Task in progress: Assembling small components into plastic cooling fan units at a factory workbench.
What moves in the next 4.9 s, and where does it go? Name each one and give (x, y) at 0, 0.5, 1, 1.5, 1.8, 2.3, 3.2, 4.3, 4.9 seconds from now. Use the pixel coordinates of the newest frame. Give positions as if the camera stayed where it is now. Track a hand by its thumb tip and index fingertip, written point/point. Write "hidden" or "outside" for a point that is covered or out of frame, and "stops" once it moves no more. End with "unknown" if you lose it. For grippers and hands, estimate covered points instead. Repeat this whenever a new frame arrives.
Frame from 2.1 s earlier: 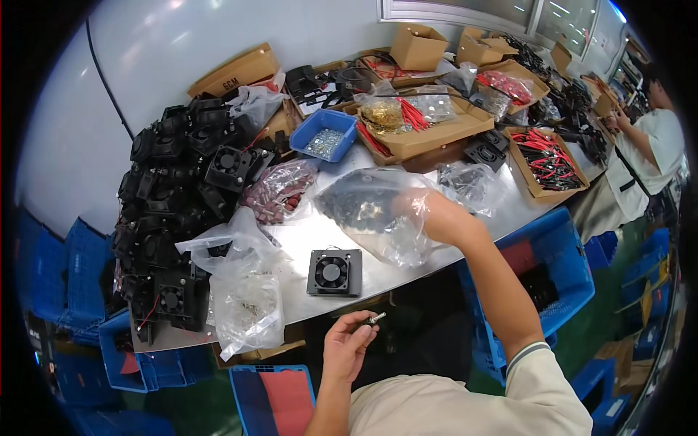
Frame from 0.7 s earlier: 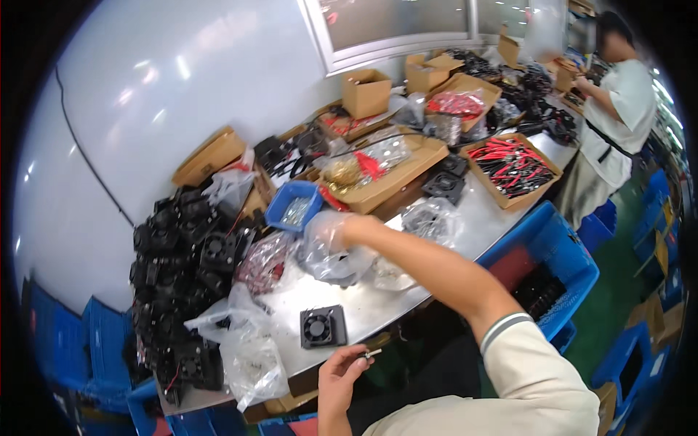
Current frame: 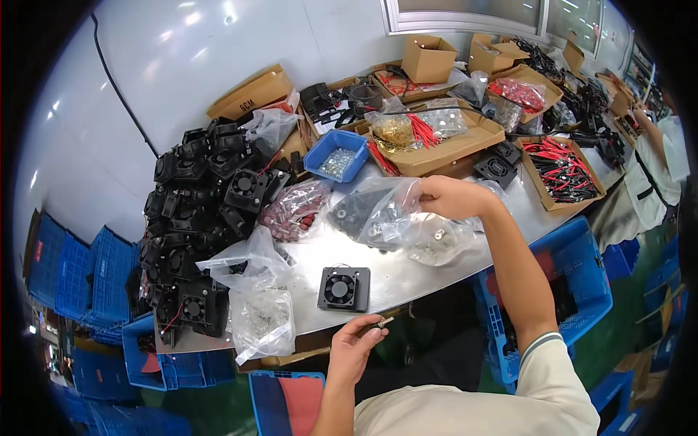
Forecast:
silver bolt: (385, 323) (399, 319) (397, 318) (403, 319) (402, 322) (377, 327) hidden (404, 325) (423, 331)
small black bushing: hidden hidden hidden (424, 204) (407, 185) (415, 266) hidden (539, 254) (460, 291)
left hand: (377, 332)/(376, 317) (392, 329)/(391, 315) (392, 328)/(389, 315) (397, 328)/(395, 316) (395, 332)/(393, 319) (371, 336)/(370, 325) (464, 341)/(471, 334) (401, 333)/(406, 323) (410, 337)/(418, 327)
right hand: (417, 213)/(404, 208) (399, 204)/(393, 191) (374, 204)/(364, 194) (429, 209)/(420, 195) (406, 196)/(399, 184) (417, 267)/(411, 253) (574, 177)/(579, 154) (543, 260)/(536, 238) (465, 293)/(457, 273)

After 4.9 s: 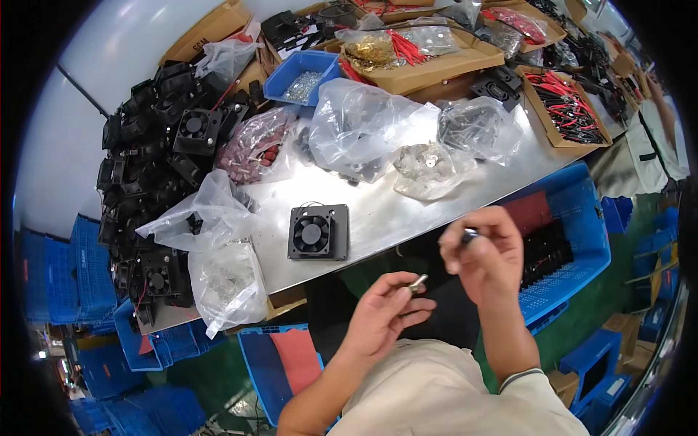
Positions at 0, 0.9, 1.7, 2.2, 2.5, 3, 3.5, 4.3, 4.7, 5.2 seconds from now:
silver bolt: (418, 282) (461, 282) (478, 267) (368, 279) (357, 278) (356, 270) (346, 276) (353, 276) (356, 273) (363, 275)
small black bushing: (469, 237) (661, 128) (592, 21) (401, 210) (372, 180) (394, 236) (380, 250) (378, 256) (376, 255) (369, 260)
left hand: (403, 291)/(411, 277) (452, 289)/(459, 280) (469, 274)/(478, 268) (358, 288)/(365, 275) (347, 287)/(353, 273) (349, 281)/(353, 268) (338, 289)/(340, 275) (347, 290)/(346, 276) (351, 288)/(350, 273) (356, 291)/(356, 275)
right hand: (477, 239)/(465, 211) (667, 149)/(667, 128) unknown

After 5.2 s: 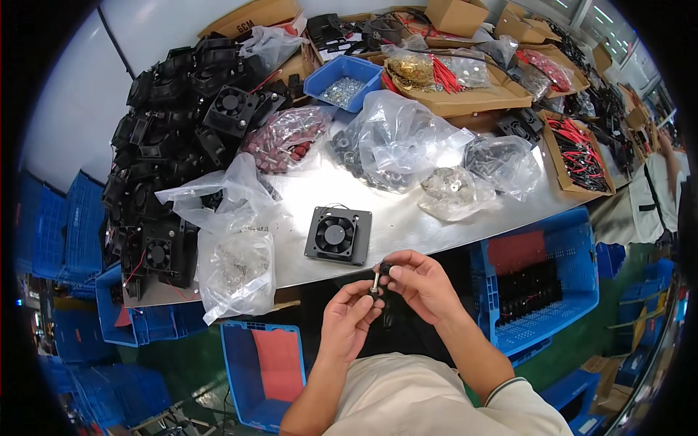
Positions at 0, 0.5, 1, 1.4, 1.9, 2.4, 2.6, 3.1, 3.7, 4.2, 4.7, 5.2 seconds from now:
black cooling fan unit on plate: (338, 234) (338, 234) (338, 234) (338, 234) (351, 245) (348, 237) (351, 235) (360, 228) (359, 223) (357, 220) (356, 224) (356, 227)
silver bolt: (375, 283) (374, 284) (371, 290) (393, 274) (393, 249) (372, 241) (372, 237) (385, 234) hidden hidden hidden (376, 233)
small black bushing: (385, 269) (386, 267) (373, 282) (397, 273) (400, 250) hidden hidden hidden hidden hidden hidden hidden
left hand: (367, 298)/(368, 282) (365, 296)/(369, 278) (364, 301)/(364, 282) (380, 286)/(374, 263) (347, 273)/(341, 226) (346, 265)/(346, 220) (348, 263)/(351, 220) (356, 253)/(363, 215) (361, 251)/(359, 221) (367, 250)/(357, 206) (363, 247)/(361, 221) (350, 251)/(359, 216)
right hand: (397, 268)/(388, 259) (397, 271)/(388, 254) (385, 291)/(377, 280) (394, 281)/(389, 263) (399, 256)/(395, 242) (385, 248)/(381, 232) (389, 248)/(388, 233) (399, 219)/(396, 211) (249, 209)/(241, 207) (219, 202)/(218, 190) (287, 236)/(263, 225) (321, 302)/(303, 291)

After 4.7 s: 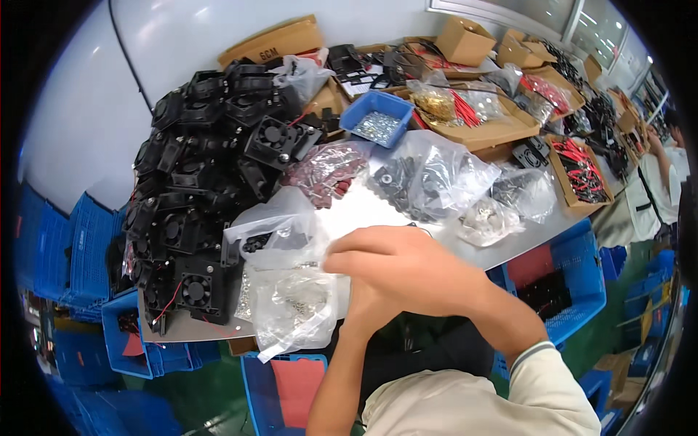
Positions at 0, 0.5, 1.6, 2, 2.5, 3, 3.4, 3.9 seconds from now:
small black bushing: hidden hidden (443, 258) (418, 259) (419, 256) (424, 261) stops
right hand: (365, 272)/(342, 263) (383, 329)/(369, 321) (445, 260)/(443, 251) (422, 260)/(423, 253) (423, 256)/(423, 254) (485, 217)/(484, 215) (486, 220)/(487, 216) (490, 218)/(490, 213)

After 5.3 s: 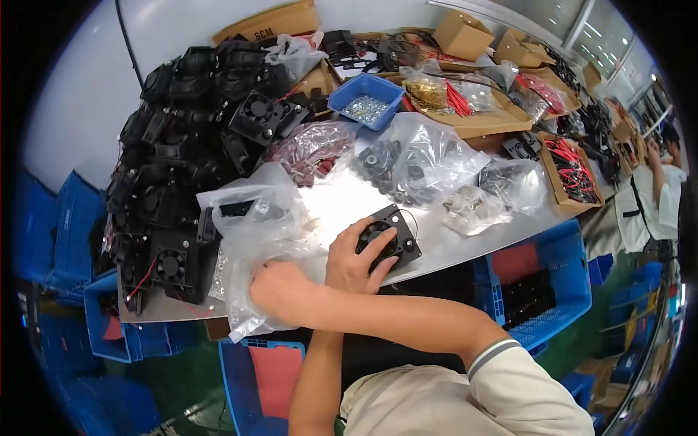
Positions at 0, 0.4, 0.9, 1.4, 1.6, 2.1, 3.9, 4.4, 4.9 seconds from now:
small metal nut: hidden hidden hidden (433, 234) (417, 237) (410, 245) (410, 246) (410, 244) hidden
right hand: (278, 295)/(273, 289) (277, 291)/(276, 288) (405, 259)/(396, 248) (435, 240)/(433, 231) (424, 242)/(420, 233) (417, 250)/(412, 239) (419, 261)/(413, 237) (421, 256)/(416, 235) (410, 251)/(406, 237)

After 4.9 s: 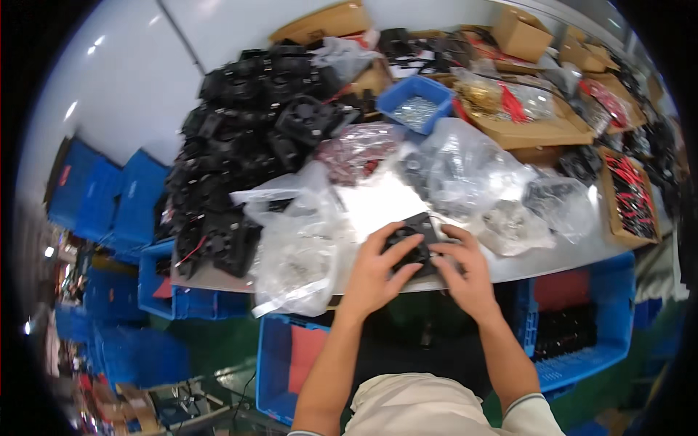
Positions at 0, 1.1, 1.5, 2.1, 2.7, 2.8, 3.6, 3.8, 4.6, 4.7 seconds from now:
black cooling fan unit on plate: (412, 245) (418, 244) (414, 241) (302, 141) (259, 35) (262, 40) hidden hidden hidden hidden
left hand: (415, 267)/(417, 239) (425, 263)/(421, 235) (423, 265)/(416, 228) (282, 161)/(293, 108) (256, 42)/(252, 28) (266, 45)/(264, 30) (522, 346)/(536, 323) (524, 342)/(538, 349) (408, 270)/(409, 258) (359, 242)/(360, 233)
right hand: (440, 262)/(438, 247) (475, 244)/(468, 249) (474, 244)/(470, 250) (467, 250)/(466, 255) (456, 254)/(457, 253) (454, 255)/(455, 253) (660, 211)/(642, 210) unknown

